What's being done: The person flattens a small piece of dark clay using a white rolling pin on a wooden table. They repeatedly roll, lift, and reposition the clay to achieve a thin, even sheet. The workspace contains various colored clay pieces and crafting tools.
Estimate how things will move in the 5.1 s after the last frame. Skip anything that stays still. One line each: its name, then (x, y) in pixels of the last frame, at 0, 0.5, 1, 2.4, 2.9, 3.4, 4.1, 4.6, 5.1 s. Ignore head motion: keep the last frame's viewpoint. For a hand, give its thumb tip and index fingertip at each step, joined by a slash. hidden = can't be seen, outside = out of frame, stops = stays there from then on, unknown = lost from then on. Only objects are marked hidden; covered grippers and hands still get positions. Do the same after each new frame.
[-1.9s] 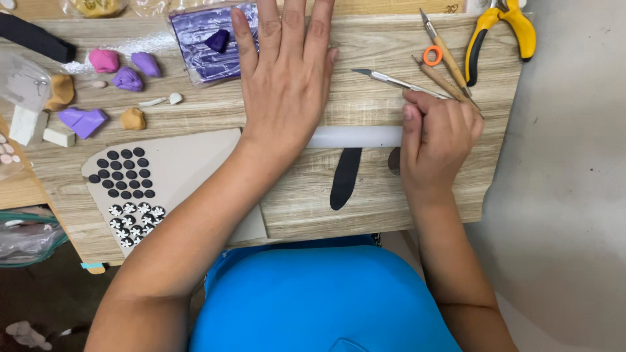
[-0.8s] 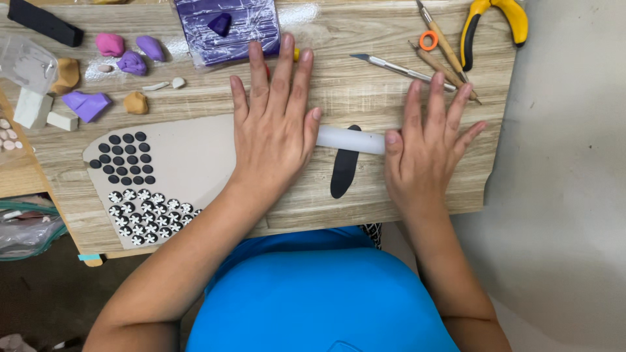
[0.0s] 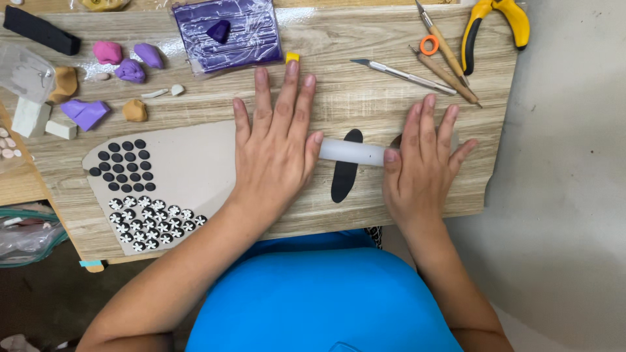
white rolling pin: (350, 152) (355, 168) (403, 196) (391, 101) (386, 114) (384, 103) stops
flat strip of black clay: (346, 166) (346, 166) (349, 164) (348, 184) (337, 203) (333, 216) (333, 185) stops
left hand: (323, 130)/(308, 77) (323, 163)/(320, 108) (351, 132)/(356, 123) (355, 190)/(347, 186) (337, 232)/(332, 226) (332, 245)/(331, 243) (332, 218)/(334, 227) (339, 192)/(335, 182) (337, 170)/(327, 168)
right hand: (391, 150)/(417, 105) (363, 178)/(377, 150) (426, 213)/(446, 200) (407, 152)/(429, 125) (363, 179)/(355, 172) (407, 132)/(427, 101) (402, 124)/(416, 101) stops

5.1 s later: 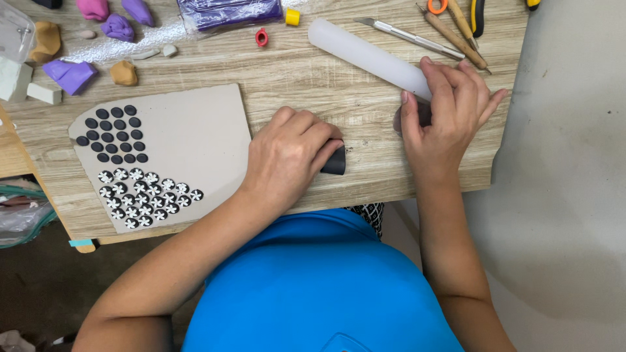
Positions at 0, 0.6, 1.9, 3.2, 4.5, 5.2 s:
white rolling pin: (385, 66) (383, 68) (347, 186) (347, 156) (347, 145) (346, 161)
left hand: (339, 139)/(329, 137) (342, 210)/(356, 157) (315, 174)/(311, 126) (320, 108)/(312, 50) (315, 95)/(299, 33) (316, 107)/(292, 45)
right hand: (407, 91)/(421, 65) (409, 92)/(422, 71) (377, 200)/(400, 153) (387, 143)/(417, 93) (388, 127)/(410, 74) (349, 171)/(364, 145)

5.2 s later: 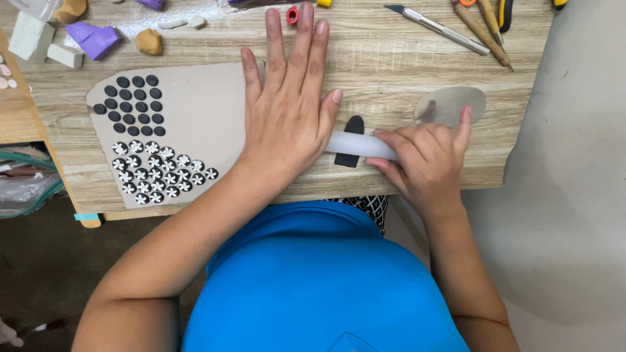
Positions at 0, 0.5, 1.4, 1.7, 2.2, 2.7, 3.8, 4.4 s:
white rolling pin: (367, 146) (357, 155) (357, 170) (359, 160) (360, 127) (362, 128) (362, 124) (357, 154)
left hand: (340, 90)/(322, 24) (324, 114)/(324, 55) (318, 141)/(320, 93) (320, 121)/(321, 64) (336, 47)/outside (346, 52)/outside (346, 47)/outside (334, 121)/(339, 64)
right hand: (366, 159)/(382, 134) (381, 158)/(404, 106) (370, 183)/(400, 140) (378, 167)/(401, 121) (403, 94)/(436, 40) (405, 93)/(440, 38) (404, 83)/(441, 30) (382, 156)/(408, 107)

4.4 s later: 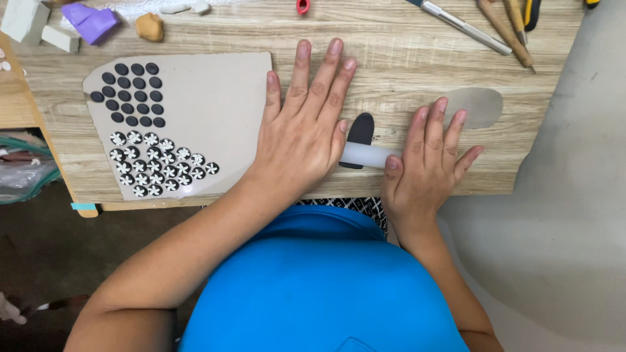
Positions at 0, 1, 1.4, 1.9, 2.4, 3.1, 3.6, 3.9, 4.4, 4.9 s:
white rolling pin: (366, 155) (399, 200) (455, 130) (441, 106) (439, 107) stops
flat strip of black clay: (358, 139) (358, 139) (363, 142) (361, 146) (362, 148) (366, 150) (364, 151) (361, 159) (359, 192) (346, 162)
left hand: (343, 119)/(352, 60) (356, 123)/(359, 104) (363, 116)/(366, 108) (368, 125)/(364, 117) (370, 131)/(369, 124) (367, 151)/(367, 148) (366, 161)/(366, 157) (365, 171)/(363, 168) (361, 205)/(358, 201) (343, 180)/(345, 185)
right hand: (392, 159)/(421, 108) (405, 212)/(422, 195) (452, 151)/(480, 139) (438, 126)/(469, 114) (435, 127)/(465, 113) (437, 125)/(467, 113) (437, 125)/(465, 112) (435, 125)/(465, 114) (434, 126)/(464, 114) (444, 132)/(468, 120)

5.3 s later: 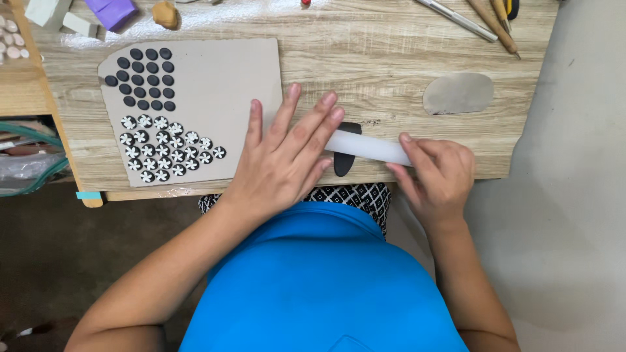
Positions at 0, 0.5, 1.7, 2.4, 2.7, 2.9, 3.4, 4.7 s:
white rolling pin: (379, 150) (372, 155) (380, 162) (400, 175) (410, 187) (416, 191) (436, 161) (382, 156)
flat strip of black clay: (346, 149) (346, 149) (349, 159) (361, 150) (371, 160) (372, 156) (357, 146) (355, 142)
left hand: (336, 158)/(339, 111) (324, 178)/(336, 136) (360, 160)/(348, 130) (357, 140)/(359, 139) (366, 146)/(369, 147) (367, 134)/(371, 138) (355, 125)/(357, 118) (328, 181)/(345, 141)
right hand: (389, 159)/(402, 137) (395, 165)/(400, 130) (376, 169)/(385, 155) (391, 172)/(398, 181) (397, 186)/(407, 198) (407, 172)/(408, 186) (427, 158)/(450, 143) (381, 168)/(382, 136)

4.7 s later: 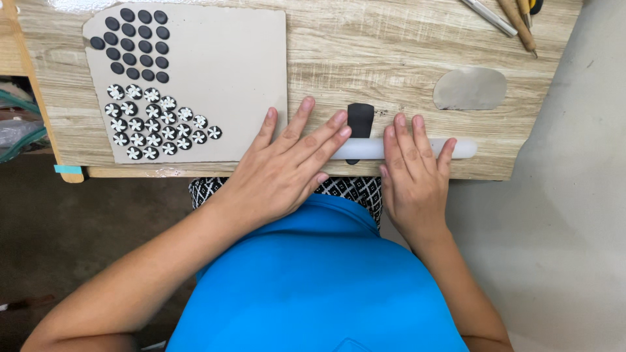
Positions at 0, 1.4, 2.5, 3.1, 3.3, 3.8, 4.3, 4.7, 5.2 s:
white rolling pin: (386, 149) (383, 134) (387, 177) (456, 57) (445, 34) (431, 34) (429, 25) (431, 25) (423, 11)
flat strip of black clay: (358, 132) (358, 132) (358, 132) (361, 138) (360, 140) (361, 155) (359, 156) (354, 142) (338, 139)
left hand: (327, 172)/(349, 130) (340, 141)/(345, 77) (349, 143)/(355, 118) (360, 118)/(354, 103) (359, 109)/(359, 117) (366, 176)/(365, 178) (361, 174)/(371, 174) (361, 164)/(366, 160) (342, 154)/(352, 151)
right hand: (383, 162)/(387, 128) (375, 140)/(401, 88) (381, 179)/(380, 177) (447, 62)/(451, 39) (434, 40)/(434, 17) (418, 41)/(422, 13) (438, 36)/(456, 32) (438, 50)/(458, 24) (438, 32)/(455, 11)

